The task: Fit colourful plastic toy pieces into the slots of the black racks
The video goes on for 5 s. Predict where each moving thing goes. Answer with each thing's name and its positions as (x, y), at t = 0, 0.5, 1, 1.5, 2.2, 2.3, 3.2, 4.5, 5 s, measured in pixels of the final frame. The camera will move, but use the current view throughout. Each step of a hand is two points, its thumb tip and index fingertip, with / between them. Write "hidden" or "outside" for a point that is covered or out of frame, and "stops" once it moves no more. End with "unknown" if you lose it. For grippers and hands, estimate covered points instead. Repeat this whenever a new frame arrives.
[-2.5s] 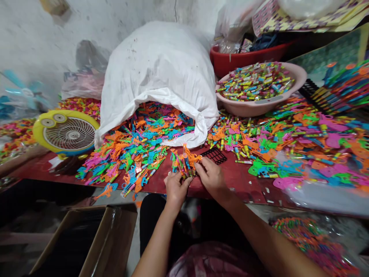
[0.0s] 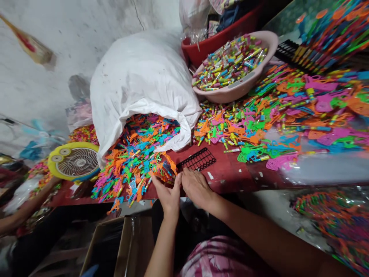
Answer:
black slotted rack with toy pieces: (188, 165) (179, 174) (182, 182) (180, 181) (177, 180) (177, 180) (181, 185) (180, 182) (179, 182)
bunch of orange and pink toy pieces: hidden hidden (218, 122) (221, 125) (198, 158) (195, 158) (181, 164) (177, 161) (173, 161)
left hand: (178, 175)/(152, 169) (169, 177)/(147, 170) (168, 173)/(160, 162) unknown
right hand: (185, 181)/(180, 176) (199, 178)/(196, 180) (222, 125)/(226, 127) (217, 135)/(217, 130) (193, 166)/(194, 168) (190, 165)/(194, 168) (180, 170)/(185, 172) (182, 170)/(185, 169) (191, 184)/(189, 179)

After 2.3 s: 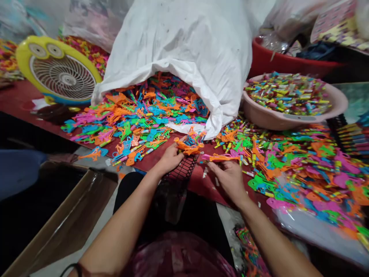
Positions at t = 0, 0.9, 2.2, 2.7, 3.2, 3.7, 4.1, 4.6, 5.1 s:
black slotted rack with toy pieces: (181, 167) (182, 174) (183, 170) (187, 172) (189, 171) (196, 163) (199, 166) (199, 165) (210, 165)
bunch of orange and pink toy pieces: (218, 158) (198, 155) (193, 150) (187, 147) (195, 154) (201, 150) stops
left hand: (186, 153)/(192, 142) (183, 154)/(190, 138) (183, 154)/(188, 137) (181, 153)/(167, 138) (183, 166)/(169, 147) (185, 168)/(179, 158) (191, 147)/(199, 137) (190, 149)/(200, 144) (191, 154)/(203, 144)
right hand: (209, 163)/(208, 167) (194, 160)/(196, 165) (195, 162)/(196, 162) (208, 182)/(205, 176) (202, 177)/(195, 165) (215, 163)/(209, 155) (206, 162)/(203, 160) (207, 155)/(206, 164) (203, 157)/(200, 160)

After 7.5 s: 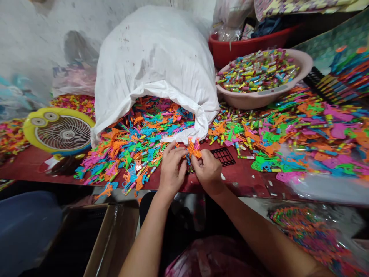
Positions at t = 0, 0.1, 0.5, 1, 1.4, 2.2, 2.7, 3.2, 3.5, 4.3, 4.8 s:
bunch of orange and blue toy pieces: hidden hidden hidden hidden hidden hidden (277, 147) (275, 146) (274, 144) (211, 153) (207, 173)
left hand: (185, 160)/(190, 153) (185, 161)/(191, 153) (195, 158)/(190, 151) (195, 159)/(193, 150) (187, 170)/(168, 159) (196, 170)/(177, 160) (193, 172)/(170, 161) (193, 179)/(175, 167) (191, 179)/(176, 168) (189, 171)/(172, 160) (196, 157)/(175, 142)
right hand: (195, 155)/(197, 161) (193, 155)/(195, 159) (196, 163)/(195, 159) (196, 167)/(194, 168) (205, 173)/(199, 169) (237, 161)/(232, 159) (273, 146)/(274, 143) unknown

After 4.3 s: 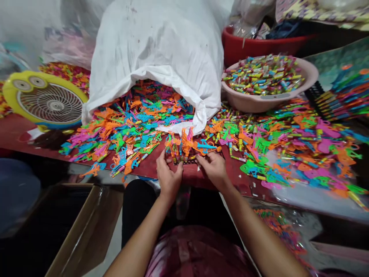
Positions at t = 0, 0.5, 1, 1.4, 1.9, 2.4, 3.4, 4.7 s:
bunch of orange and blue toy pieces: (205, 148) (198, 166) (211, 151) (200, 155) (193, 152) (196, 157) (193, 148) hidden
left hand: (180, 163)/(165, 150) (190, 149)/(171, 130) (189, 145)/(189, 142) (186, 144)/(187, 142) (187, 148)/(189, 142) (188, 148)/(188, 143) (190, 133)/(189, 136) (199, 148)/(200, 143)
right hand: (198, 155)/(198, 160) (196, 165)/(191, 161) (202, 156)/(199, 163) (194, 160)/(192, 165) (190, 159)/(190, 160) (193, 162)/(191, 164) (192, 157)/(191, 159) (187, 157)/(187, 155)

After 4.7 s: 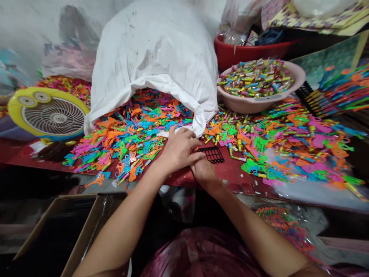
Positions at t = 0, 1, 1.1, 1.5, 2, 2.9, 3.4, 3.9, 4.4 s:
black slotted rack with toy pieces: (201, 156) (185, 167) (184, 166) (184, 167) (181, 173) (174, 178) (174, 174) (165, 177) (159, 178)
left hand: (202, 151)/(202, 146) (175, 167)/(171, 167) (175, 166)/(170, 167) (174, 166)/(172, 171) (172, 165)/(169, 166) (163, 163)/(162, 165) (167, 171)/(161, 167) (165, 175)/(162, 171) (162, 163)/(161, 164)
right hand: (190, 160)/(190, 158) (188, 175)/(187, 178) (188, 176)/(188, 179) (189, 173)/(189, 174) (174, 154)/(165, 152) (179, 173)/(180, 175) (181, 170)/(178, 168) (151, 155)/(148, 151) (150, 154)/(145, 154)

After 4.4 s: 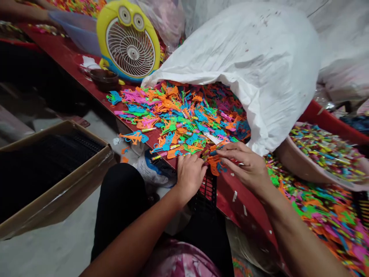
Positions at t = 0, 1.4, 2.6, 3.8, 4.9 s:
black slotted rack with toy pieces: (205, 183) (213, 179) (210, 179) (213, 177) (239, 190)
bunch of pink and orange toy pieces: hidden (283, 195) (243, 184) (240, 190) (234, 185)
left hand: (206, 167)/(204, 166) (215, 171)/(215, 164) (212, 173)/(216, 164) (209, 174)/(215, 166) (242, 193)/(245, 189)
right hand: (223, 157)/(216, 153) (278, 196)/(278, 200) (234, 186)/(231, 185) (230, 191)/(223, 185) (235, 194)/(231, 188)

